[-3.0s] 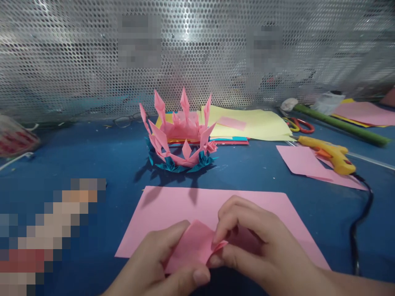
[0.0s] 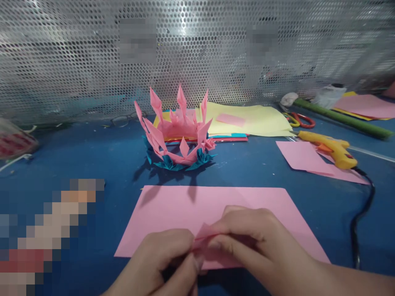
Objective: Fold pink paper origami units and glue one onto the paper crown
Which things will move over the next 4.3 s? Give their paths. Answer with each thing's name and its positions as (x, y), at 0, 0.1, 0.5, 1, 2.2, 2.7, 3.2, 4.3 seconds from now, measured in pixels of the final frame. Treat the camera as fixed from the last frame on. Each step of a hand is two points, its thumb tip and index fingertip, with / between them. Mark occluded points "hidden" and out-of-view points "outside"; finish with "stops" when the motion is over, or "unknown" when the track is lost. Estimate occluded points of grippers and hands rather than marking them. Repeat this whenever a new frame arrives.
folded pink origami paper: (206, 238) (201, 228) (200, 227) (198, 225) (194, 235) (195, 243) (194, 248) (195, 247)
right hand: (202, 236)/(192, 258) (204, 230)/(192, 227) (211, 219)/(199, 201) (215, 222)/(213, 203) (219, 243)/(209, 261) (215, 263)/(201, 281) (214, 266)/(203, 276) (197, 279)/(222, 250)

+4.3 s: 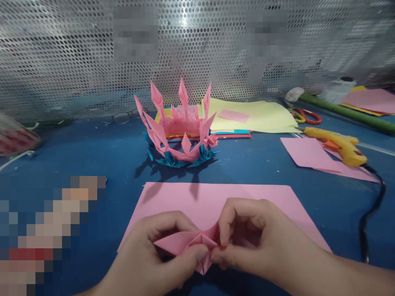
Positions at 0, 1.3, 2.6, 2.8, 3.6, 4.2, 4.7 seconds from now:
folded pink origami paper: (197, 244) (201, 249) (201, 242) (204, 248) (208, 247) (217, 249) (221, 260)
left hand: (209, 243)/(202, 259) (194, 258)/(197, 275) (194, 236)/(203, 225) (200, 241)/(209, 232) (195, 240)/(199, 240) (200, 243)/(199, 246) (209, 240)/(205, 247)
right hand: (200, 277)/(226, 248) (207, 256)/(221, 248) (214, 238)/(218, 249) (218, 235)/(223, 250) (207, 234)/(206, 246) (209, 230)/(211, 238) (210, 252)/(209, 246)

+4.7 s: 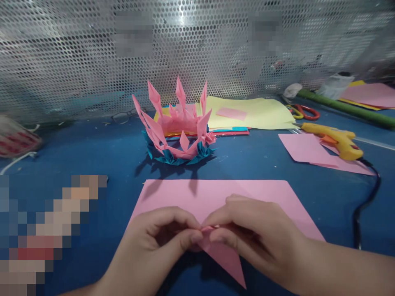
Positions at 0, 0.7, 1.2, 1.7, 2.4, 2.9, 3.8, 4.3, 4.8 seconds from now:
folded pink origami paper: (217, 250) (212, 233) (211, 241) (201, 244) (202, 246) (200, 248) (200, 247) (199, 257) (199, 257)
left hand: (207, 232)/(202, 239) (204, 229)/(221, 236) (204, 228)/(204, 239) (205, 226)/(199, 241) (208, 234)/(210, 243) (207, 232)/(208, 246) (205, 235)/(209, 241) (205, 238)/(210, 247) (206, 242)/(208, 250)
right hand: (206, 242)/(207, 237) (216, 224)/(205, 224) (219, 232)/(217, 246) (219, 245)/(202, 251) (195, 255)/(211, 245) (203, 249)/(206, 247) (198, 251)/(210, 239) (197, 258)/(207, 252) (199, 268)/(212, 251)

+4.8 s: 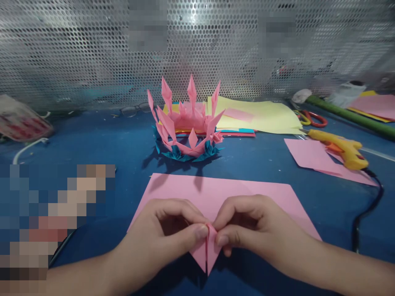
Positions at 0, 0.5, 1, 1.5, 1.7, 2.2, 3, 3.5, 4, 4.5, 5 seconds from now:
folded pink origami paper: (207, 247) (207, 244) (209, 234) (210, 230) (212, 234) (212, 255) (210, 236) (209, 223) (209, 217) (209, 223) (213, 220)
left hand: (213, 234)/(216, 241) (207, 238)/(205, 237) (214, 223)/(205, 239) (212, 223)/(210, 237) (214, 233)/(210, 239) (217, 235)/(207, 261) (217, 242)/(221, 253) (221, 219)/(213, 224) (215, 213)/(213, 214) (211, 215)/(207, 216) (216, 226)/(202, 221)
right hand: (207, 255)/(219, 242) (205, 250)/(211, 238) (204, 244)/(208, 237) (203, 233)/(226, 238) (207, 228)/(227, 241) (216, 239)/(242, 264) (209, 249)/(234, 259) (214, 232)/(212, 201) (213, 226)/(211, 220) (211, 237)/(228, 243) (217, 228)/(233, 237)

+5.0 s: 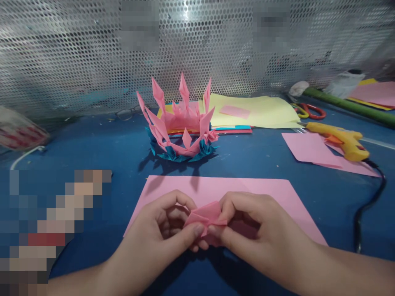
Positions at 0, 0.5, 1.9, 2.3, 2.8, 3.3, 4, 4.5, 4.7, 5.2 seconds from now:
folded pink origami paper: (207, 220) (203, 224) (205, 223) (197, 214) (201, 222) (199, 217) (200, 230) (201, 233) (194, 229) (199, 228)
left hand: (211, 227)/(196, 222) (212, 242)/(199, 230) (209, 235)/(190, 242) (205, 229)/(183, 229) (212, 236)/(188, 236) (209, 225)/(191, 208) (200, 236)/(198, 247) (206, 239)/(205, 250) (205, 235)/(198, 249) (211, 230)/(206, 248)
right hand: (212, 228)/(226, 237) (215, 234)/(219, 237) (212, 232)/(224, 235) (221, 225)/(208, 224) (227, 227)/(216, 233) (222, 228)/(214, 236) (228, 235)/(211, 241) (218, 245)/(197, 238) (218, 256)/(202, 245) (199, 227)/(213, 234)

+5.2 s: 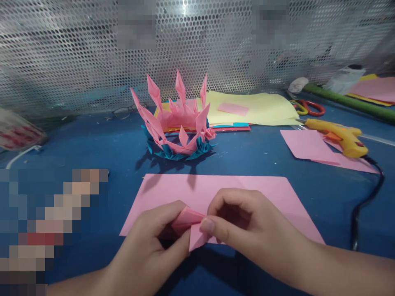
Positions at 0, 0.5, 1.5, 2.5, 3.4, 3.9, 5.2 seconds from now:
folded pink origami paper: (194, 226) (194, 223) (195, 223) (196, 219) (188, 219) (194, 227) (193, 230)
left hand: (206, 228)/(201, 246) (207, 227)/(197, 240) (202, 228)/(190, 241) (191, 206)/(192, 218) (197, 224)/(190, 197) (196, 221)/(189, 221) (206, 238)/(204, 224)
right hand: (193, 225)/(208, 232) (201, 223)/(212, 234) (202, 226)/(211, 237) (214, 216)/(201, 227) (201, 231)/(198, 240) (196, 233)/(205, 212) (200, 234)/(220, 241)

